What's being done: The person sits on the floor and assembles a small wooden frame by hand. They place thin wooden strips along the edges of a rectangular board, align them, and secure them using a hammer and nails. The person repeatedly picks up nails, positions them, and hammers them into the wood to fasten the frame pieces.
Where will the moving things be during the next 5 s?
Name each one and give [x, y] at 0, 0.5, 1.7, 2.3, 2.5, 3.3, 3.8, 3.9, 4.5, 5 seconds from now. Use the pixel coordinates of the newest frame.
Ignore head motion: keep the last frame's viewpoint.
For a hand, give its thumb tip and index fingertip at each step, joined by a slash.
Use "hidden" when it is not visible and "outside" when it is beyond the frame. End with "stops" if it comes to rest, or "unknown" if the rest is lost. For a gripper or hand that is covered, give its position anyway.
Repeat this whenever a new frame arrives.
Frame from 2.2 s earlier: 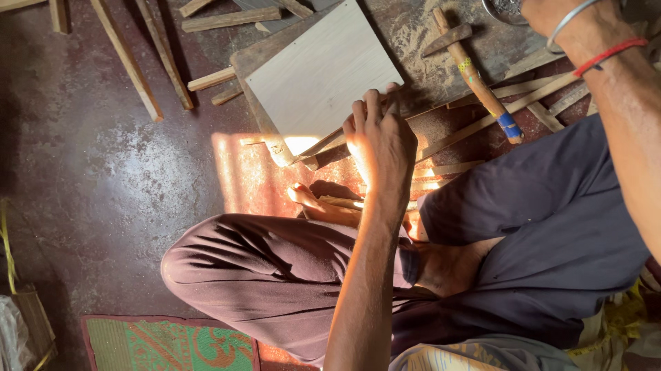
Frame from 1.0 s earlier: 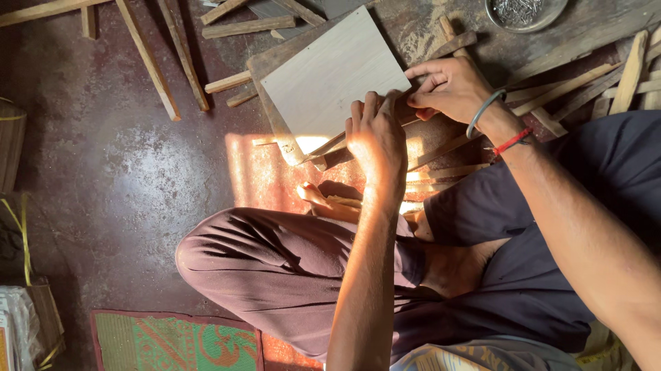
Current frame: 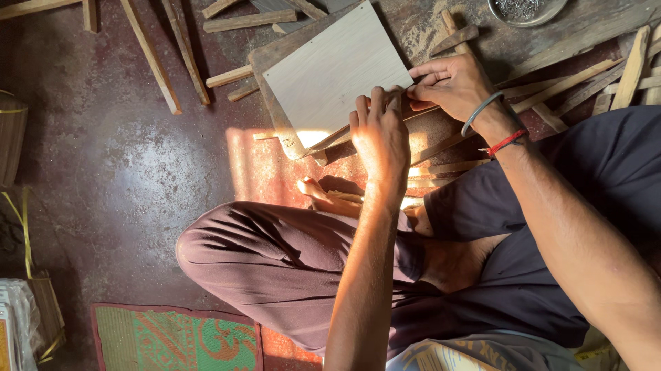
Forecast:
left hand: [390, 106]/[393, 88] [392, 108]/[394, 88] [391, 105]/[395, 87] [399, 103]/[392, 94] [398, 101]/[391, 91] [400, 106]/[395, 95] [407, 106]/[397, 95] [406, 101]/[397, 94] [412, 93]/[400, 87] [414, 94]/[401, 90]
right hand: [416, 92]/[412, 74] [416, 89]/[412, 74] [447, 76]/[443, 58] [413, 72]/[407, 47] [406, 79]/[401, 51] [408, 94]/[408, 71] [408, 88]/[404, 79] [408, 89]/[405, 81] [429, 86]/[413, 78] [416, 80]/[413, 74]

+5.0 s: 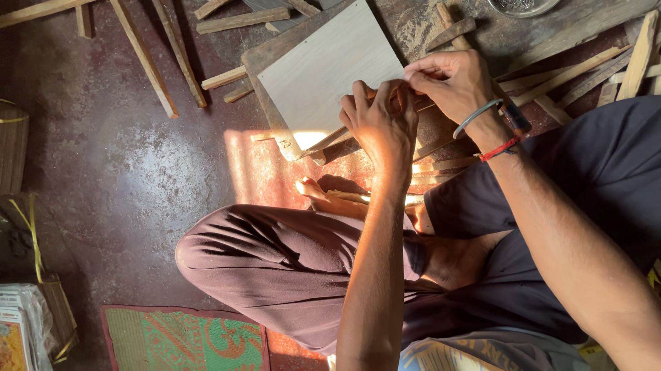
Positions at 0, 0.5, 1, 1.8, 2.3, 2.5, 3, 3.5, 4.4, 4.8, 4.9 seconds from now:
wooden-handled hammer with blue tape: [463, 46] [463, 46] [463, 46] [463, 46] [463, 46] [477, 63] [444, 73] [422, 74] [417, 73] [439, 71] [430, 73]
right hand: [411, 77]/[408, 71] [410, 79]/[409, 70] [409, 81]/[407, 72] [410, 81]/[409, 73] [472, 63]/[476, 44] [461, 79]/[477, 48] [452, 85]/[453, 62] [434, 90]/[445, 51] [436, 91]/[441, 48] [452, 89]/[465, 42] [449, 86]/[461, 36]

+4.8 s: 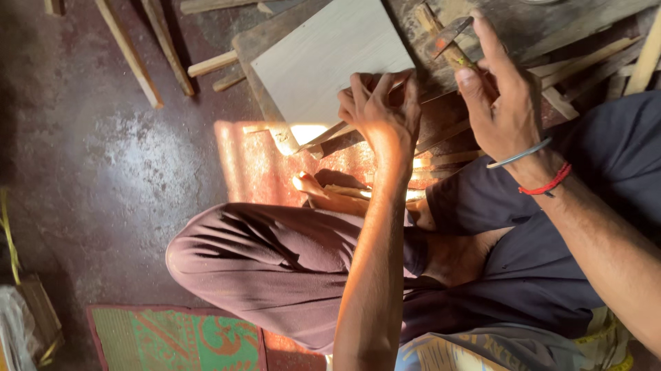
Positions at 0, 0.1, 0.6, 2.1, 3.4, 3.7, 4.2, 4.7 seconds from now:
wooden-handled hammer with blue tape: [465, 64] [459, 68] [449, 73] [450, 62] [440, 85] [421, 94] [415, 95] [417, 99]
left hand: [414, 85]/[393, 80] [416, 83]/[397, 79] [419, 85]/[397, 83] [418, 84]/[396, 81] [392, 115]/[394, 89] [393, 114]/[394, 89] [388, 114]/[391, 89] [388, 118]/[391, 92]
right hand: [463, 78]/[478, 26] [460, 75]/[477, 20] [446, 79]/[443, 35] [451, 78]/[450, 35] [447, 86]/[450, 61] [440, 89]/[440, 63] [441, 87]/[438, 64] [446, 82]/[443, 59]

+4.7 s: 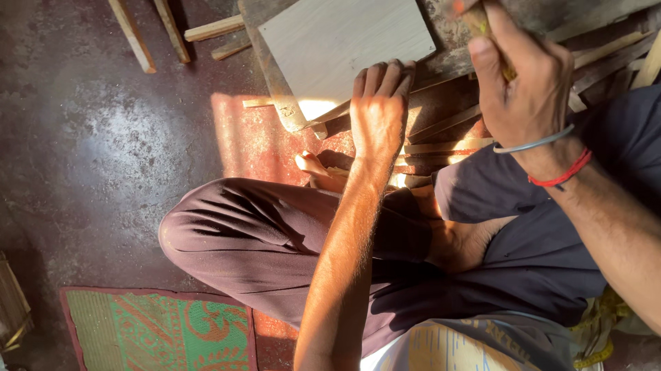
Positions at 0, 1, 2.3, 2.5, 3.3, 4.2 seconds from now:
wooden-handled hammer with blue tape: [490, 41] [459, 46] [454, 56] [489, 25] [476, 49] [507, 3]
pale rectangular board with wooden frame: [346, 39] [346, 36] [346, 33] [346, 37] [349, 36] [354, 28]
right hand: [478, 49]/[475, 24] [455, 47]/[459, 23] [454, 51]/[455, 31] [490, 45]/[483, 27] [475, 55]/[477, 31] [497, 22]/outside

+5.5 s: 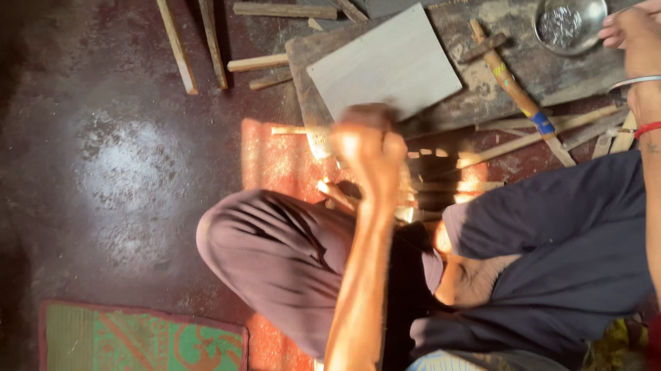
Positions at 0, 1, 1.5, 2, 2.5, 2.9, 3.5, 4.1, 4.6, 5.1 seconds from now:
pale rectangular board with wooden frame: [384, 70] [384, 70] [384, 70] [379, 62] [376, 61] [377, 64] [375, 65] [377, 66] [374, 65] [370, 67]
small metal nail: hidden hidden hidden hidden [362, 92] [361, 100] [358, 106] [355, 111] [349, 121] [345, 125]
left hand: [382, 131]/[379, 121] [332, 171]/[319, 155] [348, 132]/[326, 118] [352, 129]/[342, 116] [348, 127]/[343, 119] [347, 128]/[343, 121] [347, 128]/[342, 120] [344, 128]/[341, 119] stops
right hand: [621, 25]/[610, 24] [549, 31]/[544, 38] [502, 93]/[500, 99] [368, 85]/[371, 86] [362, 90]/[367, 90] [361, 96]/[365, 94] [358, 106]/[360, 103] [359, 112]/[358, 106] [355, 121]/[351, 113] [351, 124]/[348, 113]

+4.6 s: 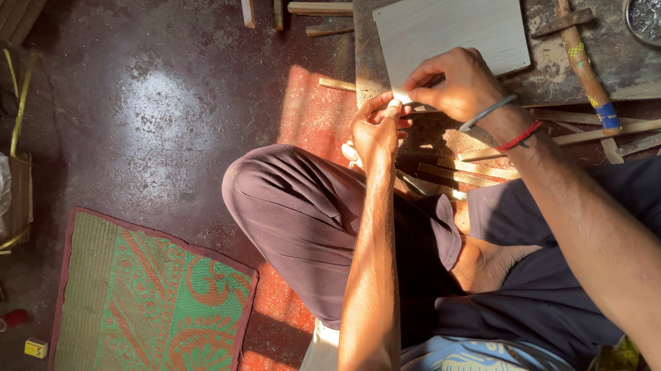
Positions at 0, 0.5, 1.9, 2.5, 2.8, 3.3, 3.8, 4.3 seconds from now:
wooden-handled hammer with blue tape: [580, 62] [580, 62] [580, 62] [580, 62] [585, 60] [581, 67] [454, 94] [451, 90]
pale rectangular board with wooden frame: [451, 35] [448, 36] [447, 29] [450, 38] [459, 39] [467, 34] [461, 28] [461, 27]
left hand: [396, 103]/[391, 94] [394, 102]/[390, 94] [406, 103]/[403, 95] [407, 105]/[404, 97] [409, 108]/[403, 98] [411, 104]/[407, 94] [408, 98]/[406, 91] [410, 97]/[408, 91]
right hand: [412, 94]/[409, 86] [408, 97]/[406, 84] [412, 99]/[402, 65] [489, 74]/[493, 48] [584, 73]/[603, 47] [572, 69]/[585, 44] [448, 100]/[457, 49] [448, 92]/[455, 54]

